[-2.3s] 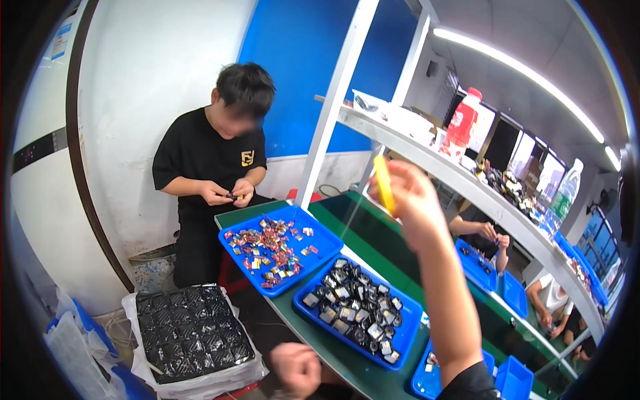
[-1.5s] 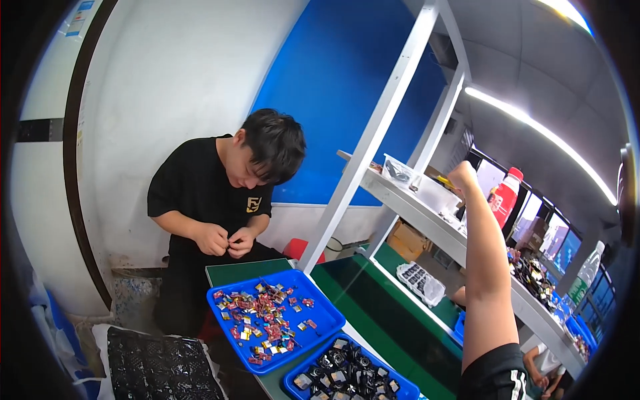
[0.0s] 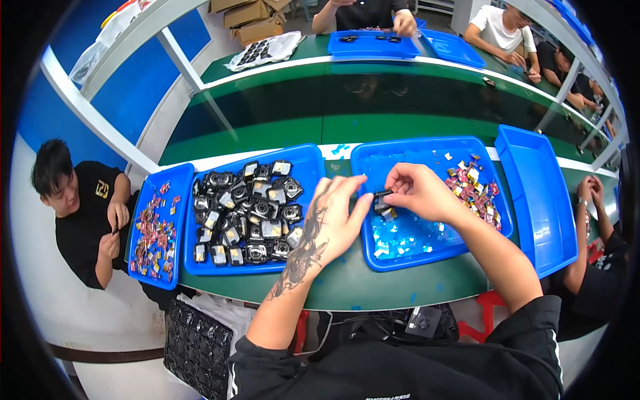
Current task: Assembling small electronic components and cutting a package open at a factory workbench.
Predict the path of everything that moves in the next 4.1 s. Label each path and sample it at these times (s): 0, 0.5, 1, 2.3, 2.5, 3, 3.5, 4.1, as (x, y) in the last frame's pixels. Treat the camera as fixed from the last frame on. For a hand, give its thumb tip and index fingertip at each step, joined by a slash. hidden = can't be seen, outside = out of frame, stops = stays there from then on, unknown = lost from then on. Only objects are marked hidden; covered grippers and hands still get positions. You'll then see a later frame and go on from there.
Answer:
black housing with attached red circuit board: (384, 204) (417, 184) (406, 188) (404, 196) (408, 203) (402, 195) (401, 196) (396, 196)
left hand: (367, 197)/(363, 179) (409, 191)/(408, 175) (408, 198)/(411, 197) (406, 213)/(409, 198) (409, 216)/(414, 211) (406, 215)/(405, 181) (408, 213)/(409, 181) (405, 210)/(402, 175)
right hand: (388, 201)/(390, 190) (428, 196)/(430, 187) (423, 203)/(423, 189) (429, 200)/(429, 197) (428, 209)/(429, 197) (419, 207)/(427, 181) (419, 203)/(428, 174) (413, 205)/(417, 170)

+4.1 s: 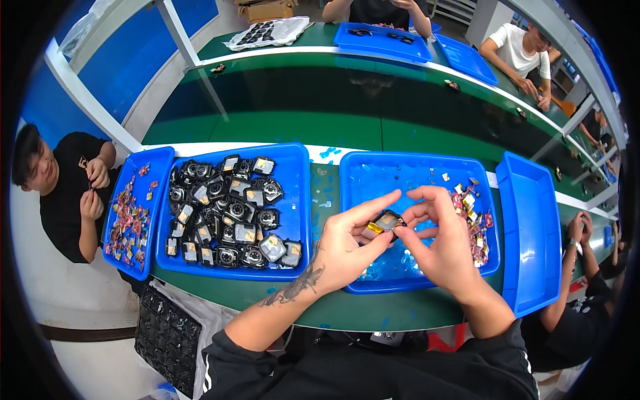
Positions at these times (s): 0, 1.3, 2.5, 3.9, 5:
black housing with attached red circuit board: (386, 223) (479, 125) stops
black plastic housing: hidden (257, 167) (356, 204) (368, 209) (392, 212)
red circuit board with battery: hidden hidden (491, 220) (394, 239) (400, 236)
left hand: (393, 236)/(396, 196) (179, 221)/(165, 192) (377, 220)/(386, 215) (392, 236)/(389, 229) (387, 231)/(393, 202)
right hand: (403, 230)/(414, 195) (257, 189)/(264, 180) (496, 212)/(494, 211) (410, 217)/(416, 215) (404, 226)/(402, 217)

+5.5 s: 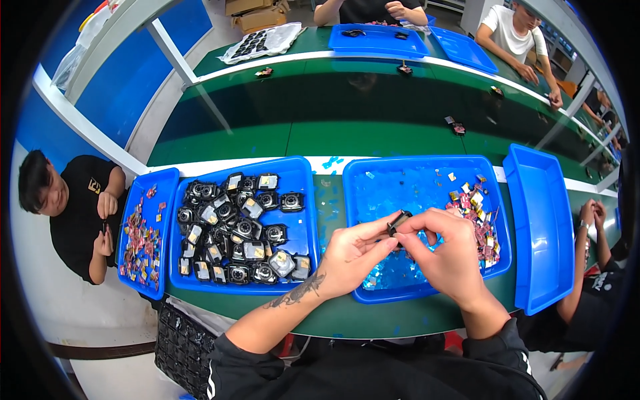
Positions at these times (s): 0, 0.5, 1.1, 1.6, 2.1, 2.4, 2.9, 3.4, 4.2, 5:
black plastic housing: (399, 222) (388, 209) (387, 227) (393, 231) (398, 234) (388, 234) (394, 231) (370, 190) (410, 134) (410, 134)
red circuit board with battery: (398, 243) (401, 236) (395, 253) (407, 250) (415, 249) (409, 240) (401, 233) (370, 197) (408, 128) (408, 128)
black plastic housing: hidden hidden hidden hidden hidden hidden hidden hidden (351, 198) (364, 214)
red circuit board with battery: hidden hidden hidden hidden hidden hidden hidden hidden (469, 194) (478, 218)
left hand: (392, 243)/(399, 212) (381, 221)/(378, 189) (388, 246)/(400, 230) (389, 247)/(401, 231) (393, 249)/(398, 237) (395, 247)/(399, 233) (397, 243)/(396, 204) (349, 213)/(343, 173) (338, 192)/(357, 179) (382, 242)/(396, 222)
right hand: (403, 236)/(408, 234) (410, 245)/(422, 224) (406, 244)/(408, 239) (416, 235)/(413, 234) (417, 239)/(417, 238) (407, 245)/(416, 231) (405, 239)/(424, 213) (399, 190)/(402, 155) (473, 195)/(474, 189) (473, 207)/(469, 195)

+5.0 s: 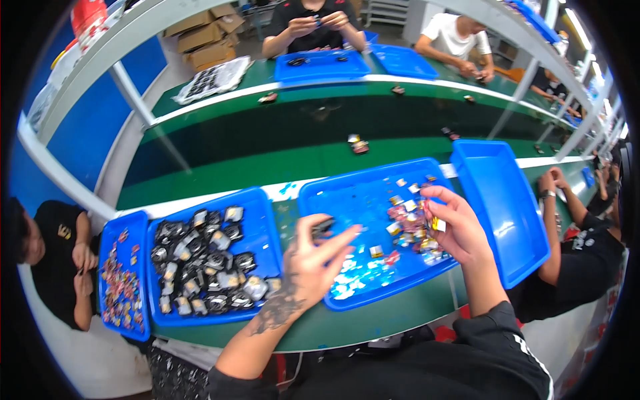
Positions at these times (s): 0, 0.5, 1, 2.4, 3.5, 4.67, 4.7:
black plastic housing: (322, 230) (327, 234) (339, 236) (312, 224) (339, 218) (326, 221) (326, 221)
red circuit board with battery: (432, 213) (386, 228) (361, 252) (368, 247) (351, 241) (346, 237) (346, 236)
left hand: (344, 252)/(352, 231) (359, 259)/(356, 250) (360, 258)/(358, 256) (318, 224)/(320, 208) (340, 236)/(343, 210) (337, 240)/(343, 219) (337, 240)/(342, 219)
right hand: (424, 204)/(419, 194) (370, 235)/(367, 220) (365, 245)/(366, 241) (371, 244)/(373, 237) (351, 229)/(349, 223) stops

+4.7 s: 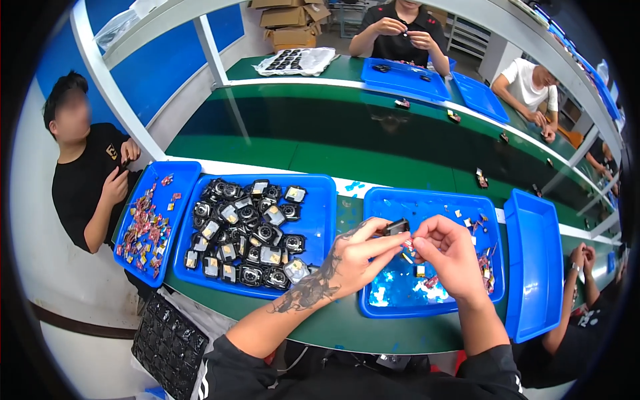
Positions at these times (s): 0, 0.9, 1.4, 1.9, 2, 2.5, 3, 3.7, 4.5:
black plastic housing: (396, 228) (396, 234) (401, 231) (412, 169) (413, 151) (429, 158) (461, 173) stops
red circuit board with battery: (409, 248) (404, 239) (405, 235) (408, 171) (410, 149) (427, 155) (459, 170) stops
black plastic housing: hidden hidden hidden hidden hidden hidden (309, 173) (362, 222) (362, 218)
left hand: (396, 249)/(408, 231) (399, 251)/(403, 230) (396, 246)/(397, 212) (389, 234)/(382, 217) (398, 245)/(388, 246) (403, 261)/(381, 279) (315, 206)/(294, 182) (365, 212)/(371, 209) (372, 223)/(369, 203)
right hand: (414, 241)/(416, 239) (413, 239)/(427, 222) (406, 241)/(422, 222) (414, 174)/(419, 157) (413, 160)/(421, 147) (378, 150)/(377, 141) (314, 185)/(317, 179) (461, 249)/(460, 243) (460, 242)/(460, 237)

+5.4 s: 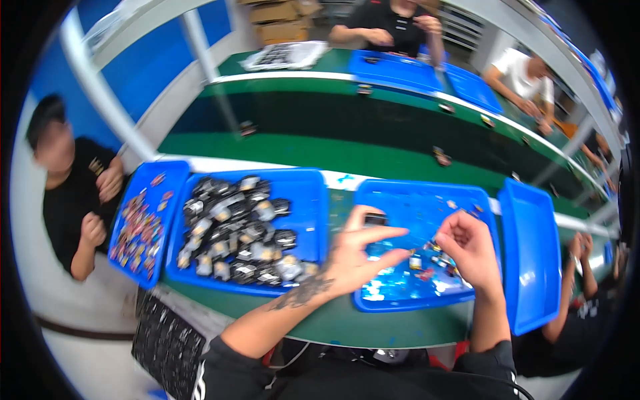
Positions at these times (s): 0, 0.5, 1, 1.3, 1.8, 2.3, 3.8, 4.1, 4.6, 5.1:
black plastic housing: (375, 220) (384, 228) (370, 228) (364, 219) (384, 230) (390, 228) (393, 219) (395, 215) (401, 202) (375, 191)
red circuit board with battery: (434, 245) (416, 243) (396, 241) (392, 235) (409, 241) (412, 239) (388, 252) (392, 245) (417, 212) (386, 213)
left hand: (398, 257)/(402, 232) (398, 244)/(397, 237) (389, 248)/(390, 237) (384, 235)/(384, 228) (405, 248)/(400, 246) (406, 251)/(398, 246) (388, 236)/(392, 210) (388, 232)/(393, 205) (393, 216)/(400, 195) (374, 216)/(384, 194)
right hand: (436, 237)/(441, 236) (411, 225)/(414, 226) (399, 231)/(405, 228) (414, 236)/(417, 232) (414, 236)/(418, 230) (412, 236)/(414, 230) (395, 233)/(399, 228) (397, 229)/(400, 225) (406, 217)/(417, 199) (391, 213)/(393, 202)

